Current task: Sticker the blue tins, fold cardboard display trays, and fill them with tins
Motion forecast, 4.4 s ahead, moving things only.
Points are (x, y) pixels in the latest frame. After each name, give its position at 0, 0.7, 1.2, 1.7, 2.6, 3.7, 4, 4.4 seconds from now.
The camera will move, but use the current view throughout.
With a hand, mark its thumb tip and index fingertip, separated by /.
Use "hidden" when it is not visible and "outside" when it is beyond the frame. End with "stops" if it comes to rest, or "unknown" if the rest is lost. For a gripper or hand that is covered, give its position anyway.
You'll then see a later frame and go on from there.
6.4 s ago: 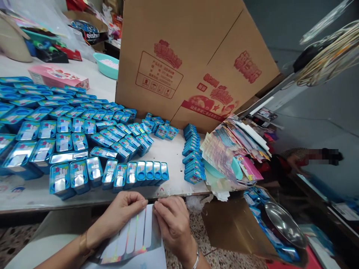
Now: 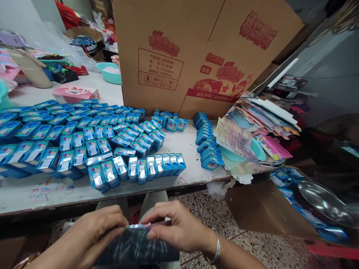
holographic sticker sheet: (137, 247) (144, 239) (151, 228) (143, 233) (156, 215) (182, 212) (186, 197) (181, 188)
holographic strip sticker: hidden hidden hidden hidden hidden (175, 181) (171, 169) (167, 164)
left hand: (126, 233)/(131, 236) (140, 225)/(142, 234) (135, 224)/(139, 225) (136, 218)/(134, 217) (152, 188)/(143, 203) (173, 198)/(177, 191) (175, 172)/(179, 185) (171, 170)/(175, 181)
right hand: (144, 238)/(139, 224) (155, 226)/(155, 225) (175, 208)/(178, 219) (157, 222)/(152, 209) (154, 197)/(147, 188) (177, 172)/(178, 177) (170, 161)/(170, 162) (166, 158)/(166, 159)

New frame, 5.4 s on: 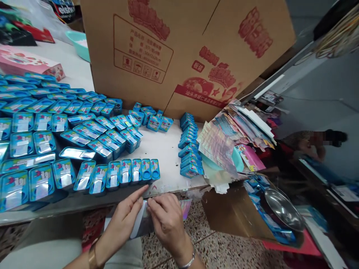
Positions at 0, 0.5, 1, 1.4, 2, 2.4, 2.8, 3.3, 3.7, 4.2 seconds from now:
holographic sticker sheet: (144, 221) (147, 219) (155, 215) (153, 201) (150, 209) (145, 222) (144, 225) (160, 232) (162, 217) (161, 206)
holographic strip sticker: hidden (151, 205) (149, 183) (146, 172) (146, 170) (147, 173) stops
holographic strip sticker: hidden hidden hidden hidden hidden hidden (145, 217) (161, 194) (157, 181) (155, 173)
left hand: (144, 197)/(148, 187) (148, 194)/(151, 195) (154, 189)/(159, 189) (150, 177)/(154, 183) (148, 179)/(150, 182) (148, 192)/(149, 190) (151, 199)/(151, 190) (151, 201)/(155, 192) (161, 188)/(165, 194) (160, 178)/(162, 187)
right hand: (152, 209)/(146, 204) (159, 199)/(155, 202) (150, 169)/(151, 172) (145, 165)/(145, 166) (145, 163)/(143, 154) (158, 176)/(155, 169) (156, 211)/(151, 203) (166, 186)/(165, 191) (158, 172)/(159, 173) (156, 166)/(154, 167)

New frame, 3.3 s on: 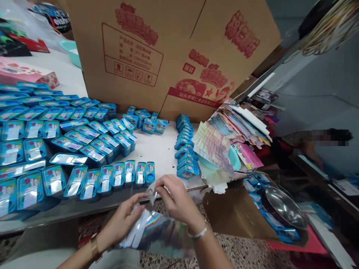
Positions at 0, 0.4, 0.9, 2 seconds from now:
holographic sticker sheet: (154, 236) (155, 220) (155, 209) (49, 253)
holographic strip sticker: (153, 197) (151, 184) (150, 175) (150, 176)
left hand: (145, 204)/(149, 195) (155, 190)/(160, 197) (154, 180)/(157, 190) (18, 225)/(25, 207)
right hand: (158, 188)/(157, 193) (151, 174)/(152, 176) (150, 169)/(148, 169) (111, 205)/(148, 191)

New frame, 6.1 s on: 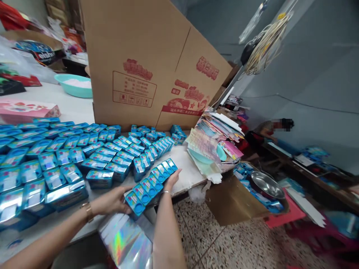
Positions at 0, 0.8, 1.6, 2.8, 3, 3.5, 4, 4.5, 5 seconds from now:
holographic sticker sheet: (128, 241) hidden (142, 261) (114, 258) (113, 258) (124, 266) (107, 260) (114, 242) outside
row of blue tins: (151, 186) (131, 188) stops
holographic strip sticker: hidden hidden hidden (117, 246) (116, 245) (113, 237) (95, 213) (96, 206) (97, 205)
right hand: (180, 167)/(170, 166) (165, 183)/(174, 178) (140, 221)/(134, 220) (130, 227)/(120, 222) (131, 229)/(120, 225) (119, 219)/(119, 227) (95, 199)/(96, 204) (95, 196)/(93, 195) (112, 226)/(107, 221)

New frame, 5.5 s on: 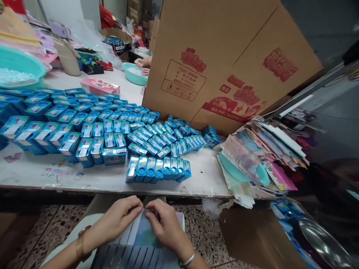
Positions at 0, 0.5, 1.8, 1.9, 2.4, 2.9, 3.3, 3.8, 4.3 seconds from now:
holographic sticker sheet: (137, 245) (132, 230) (146, 207) (150, 210) (138, 228) (141, 231) (141, 228) (140, 226) (159, 228)
holographic strip sticker: hidden (136, 219) (142, 170) stops
holographic strip sticker: hidden hidden hidden hidden (148, 215) (153, 219) (152, 217) (151, 214) (153, 183)
left hand: (144, 207)/(144, 214) (143, 199)/(137, 208) (143, 176)/(141, 195) (144, 178)/(142, 196) (150, 201)/(149, 212) (155, 203)/(144, 211) (155, 200)/(148, 212) (154, 200)/(147, 208) (151, 223)/(161, 194)
right hand: (149, 214)/(146, 211) (147, 208)/(141, 201) (142, 162)/(141, 159) (143, 160)/(140, 157) (157, 204)/(151, 197) (162, 208)/(157, 206) (161, 206)/(157, 205) (163, 201)/(159, 203) (157, 171)/(157, 175)

